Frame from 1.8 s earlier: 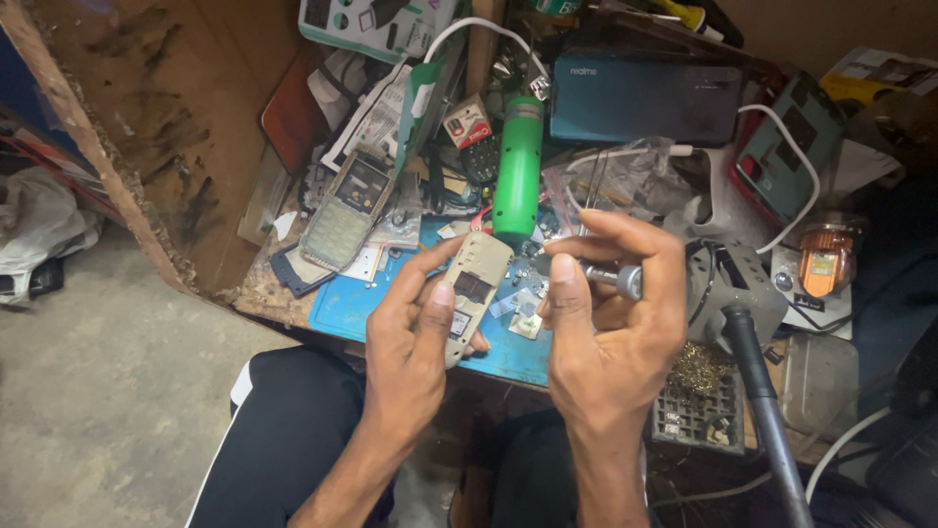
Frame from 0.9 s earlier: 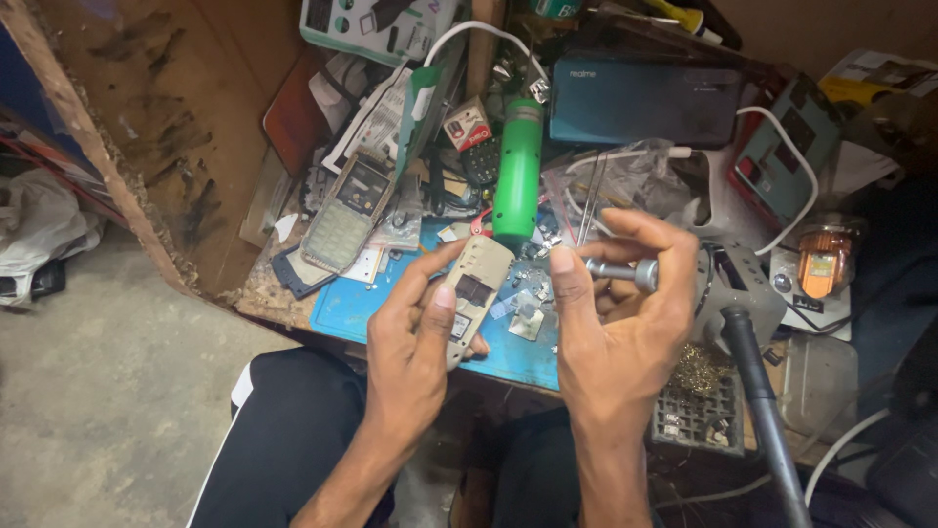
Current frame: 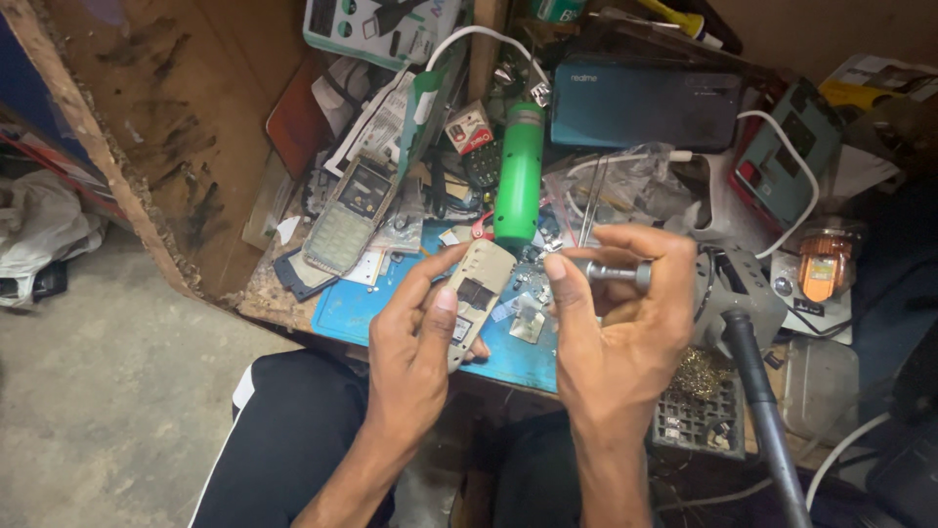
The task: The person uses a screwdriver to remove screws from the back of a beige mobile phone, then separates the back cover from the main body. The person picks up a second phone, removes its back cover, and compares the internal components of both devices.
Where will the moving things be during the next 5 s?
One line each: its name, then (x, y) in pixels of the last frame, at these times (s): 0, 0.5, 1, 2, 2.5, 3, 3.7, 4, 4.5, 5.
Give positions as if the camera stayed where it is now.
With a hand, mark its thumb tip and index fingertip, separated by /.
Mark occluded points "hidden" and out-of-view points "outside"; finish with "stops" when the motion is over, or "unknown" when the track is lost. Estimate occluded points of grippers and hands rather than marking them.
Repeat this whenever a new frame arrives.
silver precision screwdriver: (592, 270) (591, 275) (590, 272) (590, 264) (601, 272) (591, 275) (609, 275) (647, 287) (571, 301) (572, 305)
left hand: (451, 288)/(469, 250) (453, 288)/(470, 252) (447, 285)/(465, 249) (445, 284)/(461, 248) (452, 289)/(471, 254) (447, 285)/(468, 250) (446, 284)/(468, 252) (438, 283)/(460, 248) (430, 283)/(453, 248) (442, 295)/(469, 257)
right hand: (553, 254)/(602, 230) (555, 253)/(599, 237) (552, 258)/(593, 236) (551, 260)/(600, 233) (561, 248)/(610, 241) (558, 260)/(589, 242) (578, 250)/(629, 237) (644, 248)/(707, 239) (564, 251)/(542, 251) (522, 276)/(518, 280)

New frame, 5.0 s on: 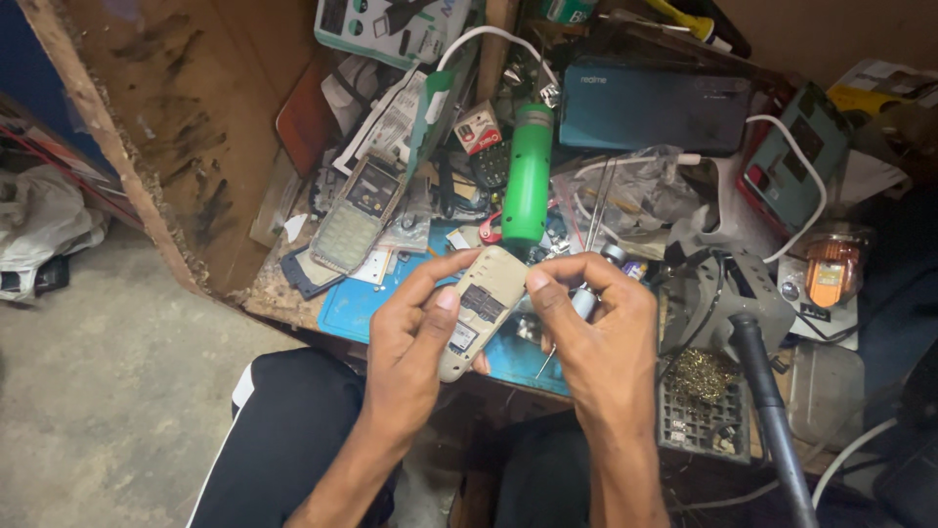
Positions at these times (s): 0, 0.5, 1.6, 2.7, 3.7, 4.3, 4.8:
beige phone body: (478, 311) (479, 310) (480, 310) (495, 316) (492, 331) (482, 318) (493, 313)
silver precision screwdriver: (582, 305) (584, 304) (568, 311) (580, 312) (571, 315) (571, 320) (560, 325)
left hand: (453, 293)/(479, 256) (454, 293)/(478, 254) (454, 292)/(480, 258) (468, 303)/(484, 276) (466, 303)/(478, 290) (458, 293)/(464, 271) (490, 305)/(475, 265)
right hand: (532, 276)/(528, 280) (540, 274)/(531, 265) (523, 286)/(514, 275) (530, 282)/(532, 263) (517, 285)/(518, 262) (499, 290)/(509, 260) (511, 290)/(500, 252)

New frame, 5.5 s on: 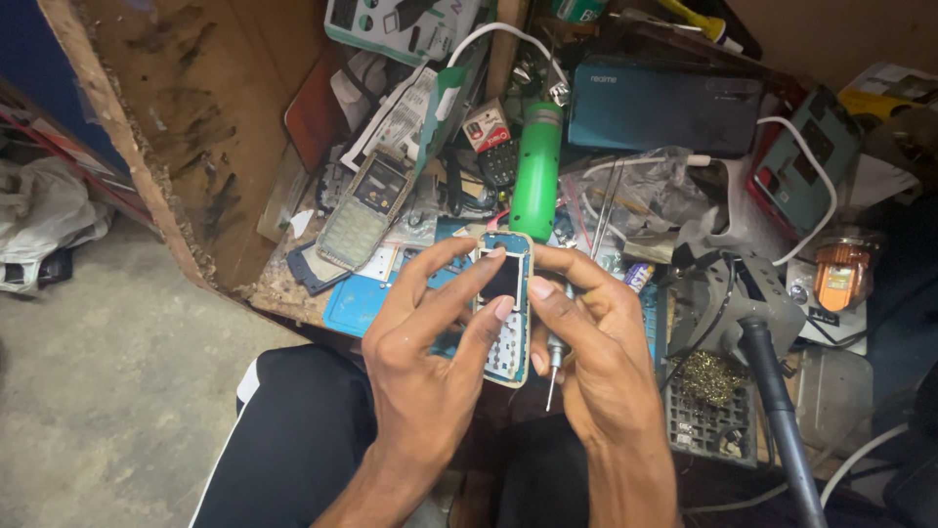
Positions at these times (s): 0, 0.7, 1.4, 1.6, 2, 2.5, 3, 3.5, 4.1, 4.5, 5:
beige phone body: (506, 308) (505, 311) (501, 315) (504, 314) (508, 318) (508, 319) (508, 315) (507, 298) (481, 303) (492, 308) (500, 310)
silver precision screwdriver: (558, 331) (563, 332) (563, 334) (567, 325) (570, 324) (571, 324) (577, 320) (563, 318) (597, 314) (582, 315) (585, 316)
left hand: (504, 307)/(493, 255) (482, 287)/(470, 244) (482, 294)/(463, 246) (483, 295)/(467, 251) (481, 294)/(467, 253) (480, 296)/(464, 254) (479, 291)/(474, 279) (482, 292)/(486, 259) (454, 276)/(488, 269) (467, 284)/(489, 263) (476, 291)/(487, 263)
right hand: (535, 284)/(511, 258) (542, 281)/(517, 263) (540, 283)/(511, 264) (523, 294)/(514, 264) (526, 294)/(518, 268) (526, 294)/(518, 270) (515, 297)/(517, 264) (514, 279)/(519, 252) (549, 277)/(543, 255) (528, 286)/(526, 272) (533, 288)/(530, 276)

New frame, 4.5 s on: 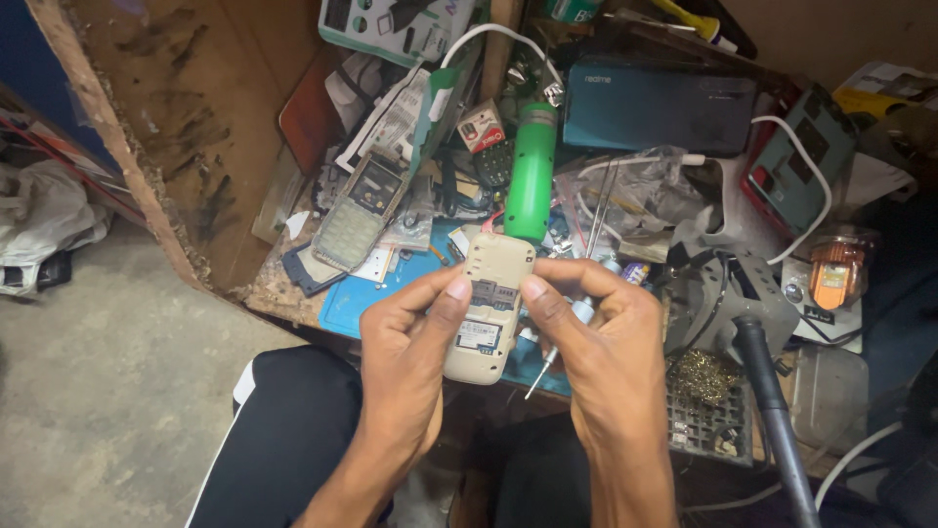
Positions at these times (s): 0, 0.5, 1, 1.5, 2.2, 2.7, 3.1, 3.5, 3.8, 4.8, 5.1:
beige phone body: (488, 309) (496, 311) (487, 313) (427, 283) (472, 310) (469, 299) (465, 298) (462, 301) (461, 301) stops
silver precision screwdriver: (577, 317) (580, 318) (583, 315) (606, 272) (584, 280) (597, 278) (597, 281) (597, 282) (604, 287) (544, 275) (546, 271)
left hand: (463, 286)/(484, 264) (471, 293)/(483, 265) (450, 288)/(463, 269) (389, 262)/(400, 244) (453, 292)/(452, 269) (450, 279)/(440, 264) (447, 273)/(444, 260) (445, 274)/(437, 261) (441, 273)/(435, 263) (519, 329)/(506, 292) (474, 293)/(466, 264)
right hand: (523, 288)/(522, 274) (528, 289)/(526, 278) (548, 275)/(533, 264) (569, 257)/(670, 204) (564, 258)/(615, 209) (585, 255)/(634, 209) (588, 254)/(633, 209) (588, 255)/(631, 210) (595, 256)/(632, 207) (539, 269)/(580, 233) (536, 275)/(576, 237)

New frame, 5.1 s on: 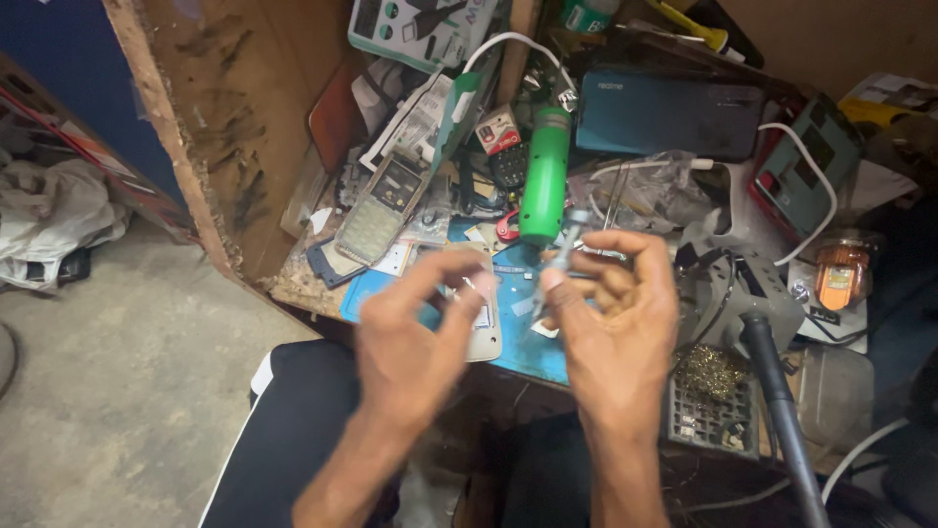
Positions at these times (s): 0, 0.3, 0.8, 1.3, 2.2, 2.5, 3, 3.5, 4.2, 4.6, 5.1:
silver precision screwdriver: (557, 267) (586, 242) stops
gold phone front cover: (383, 207) (383, 207) (377, 204) (403, 211) (573, 264) (574, 265) (567, 266) (561, 269) (536, 240) (519, 232) (529, 239)
rubber phone keypad: (369, 232) (369, 232) (365, 229) (395, 251) (535, 288) (538, 289) (537, 289) (532, 293) (517, 292) (518, 286) (580, 277)
left hand: (486, 287)/(479, 259) (405, 248)/(375, 189) (383, 236)/(323, 176) (390, 255)/(326, 206) (546, 326)/(537, 293) (549, 329)/(545, 292) (514, 294)/(516, 262) (502, 295)/(498, 274) (490, 284)/(496, 271) (486, 281)/(490, 266) (489, 289)/(475, 254)
right hand: (548, 270)/(587, 234) (572, 277)/(590, 219) (561, 277)/(581, 231) (570, 252)/(573, 218) (658, 252)/(592, 202) (660, 254)/(594, 208) (584, 255)/(596, 235) (585, 259)/(590, 234) (604, 256)/(566, 251) (513, 293)/(518, 269) (605, 253)/(584, 227)

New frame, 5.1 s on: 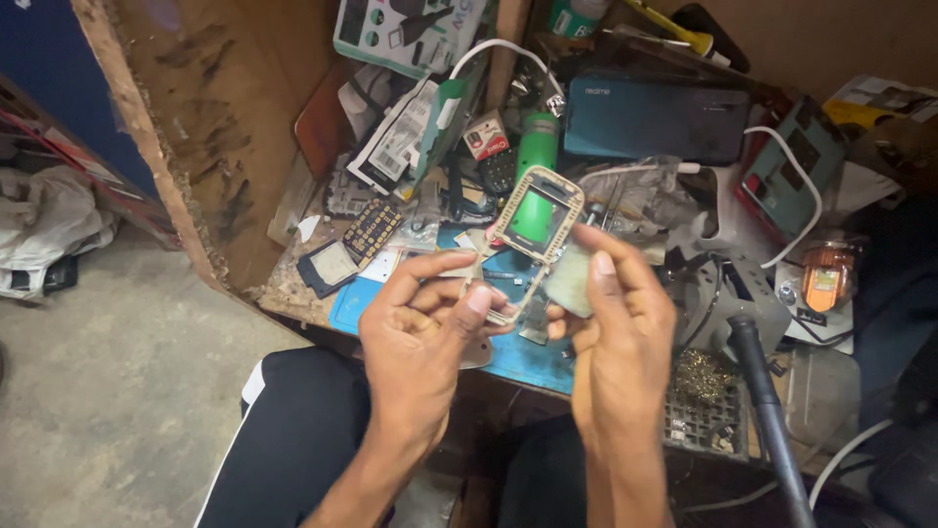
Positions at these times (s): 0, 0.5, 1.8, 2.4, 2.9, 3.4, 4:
gold phone front cover: (523, 245) (510, 316) (499, 319) (505, 335) (497, 332) (395, 297) (448, 334)
rubber phone keypad: (575, 283) (528, 335) (526, 328) (516, 355) (506, 354) (515, 304) (506, 310)
left hand: (484, 296)/(470, 260) (506, 284)/(494, 261) (483, 263)/(495, 237) (469, 278)/(514, 239) (462, 265)/(511, 230) (328, 227)/(391, 195) (486, 281)/(485, 270)
right hand: (599, 258)/(578, 233) (515, 303)/(501, 290) (504, 317)/(488, 292) (509, 289)/(488, 302) (499, 295)/(481, 292) (517, 302)/(509, 249) (519, 290)/(511, 266)

